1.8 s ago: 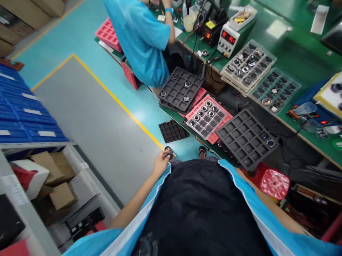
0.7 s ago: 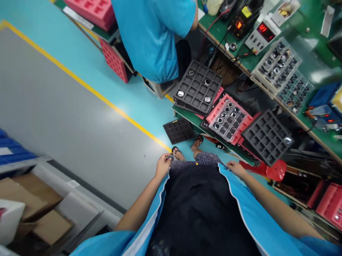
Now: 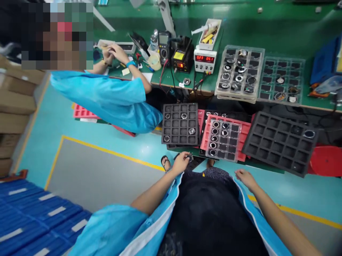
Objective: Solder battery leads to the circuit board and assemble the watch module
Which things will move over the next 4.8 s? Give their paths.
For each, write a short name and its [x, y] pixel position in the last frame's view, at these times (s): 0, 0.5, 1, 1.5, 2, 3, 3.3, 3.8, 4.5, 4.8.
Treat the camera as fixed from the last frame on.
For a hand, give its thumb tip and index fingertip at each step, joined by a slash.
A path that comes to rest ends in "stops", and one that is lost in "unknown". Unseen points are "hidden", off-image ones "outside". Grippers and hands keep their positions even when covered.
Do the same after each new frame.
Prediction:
small round watch module with battery: [189, 157] [184, 141] [181, 137] [182, 131] [182, 131] [182, 128] [182, 129] [182, 130] [183, 131] [187, 127]
thin black test lead with orange probes: hidden hidden [196, 105] [195, 106] [196, 106] [200, 105] [200, 109] [199, 116] [196, 126] [197, 129]
left hand: [191, 155]/[189, 153] [187, 143]/[188, 141] [181, 140]/[185, 138] [180, 134]/[185, 132] [180, 135]/[184, 132] [180, 130]/[183, 128] [196, 119]/[198, 117] [194, 104]/[199, 104] [180, 133]/[180, 132] [186, 128]/[186, 126]
right hand: [231, 171]/[233, 171] [196, 162]/[197, 169] [196, 106]/[198, 106] [195, 102]/[196, 105] [193, 102]/[195, 103] [200, 103]/[202, 106] [200, 103]/[199, 101] [196, 117]/[194, 118] [209, 119]/[205, 120] [212, 122]/[209, 123]

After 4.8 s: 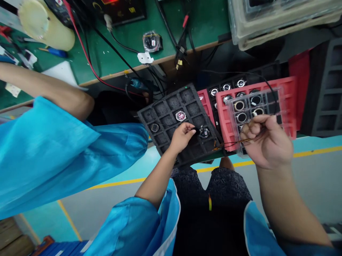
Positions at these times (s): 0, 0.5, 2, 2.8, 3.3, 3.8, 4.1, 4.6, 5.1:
small round watch module with battery: [196, 131] [190, 127] [195, 123] stops
thin black test lead with orange probes: [232, 143] [227, 143] [223, 146] [217, 151] [215, 152] [214, 150] [216, 147] [202, 141] [197, 138]
left hand: [194, 131]/[193, 129] [186, 131]/[187, 127] [194, 129]/[195, 126] [187, 131]/[190, 128] [198, 131]/[198, 125] [199, 142]/[200, 140] [206, 160]/[208, 153] [203, 146]/[203, 146] [199, 138]/[197, 139]
right hand: [270, 116]/[256, 120] [255, 119]/[243, 124] [243, 123]/[232, 129] [237, 128]/[225, 135] [234, 129]/[224, 136] [232, 126]/[223, 133] [238, 117]/[230, 124] [206, 142]/[204, 134] [200, 149]/[196, 144]

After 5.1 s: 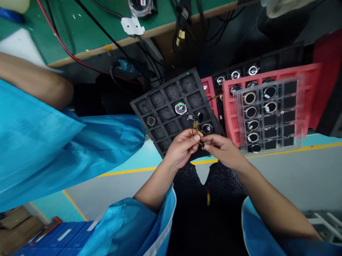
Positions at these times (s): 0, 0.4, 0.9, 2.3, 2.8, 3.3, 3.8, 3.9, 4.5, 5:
thin black test lead with orange probes: [199, 135] [200, 136] [202, 133] [198, 130] [197, 128] [202, 111] stops
left hand: [203, 137]/[200, 137] [203, 140]/[203, 137] [207, 140]/[205, 133] [200, 127]/[196, 130] [198, 125]/[192, 126] [189, 118]/[187, 119] stops
right hand: [202, 147]/[198, 141] [203, 144]/[199, 145] [202, 138]/[200, 140] [195, 148]/[194, 136] [198, 142]/[194, 142] [204, 113]/[203, 111] [201, 112]/[201, 112] stops

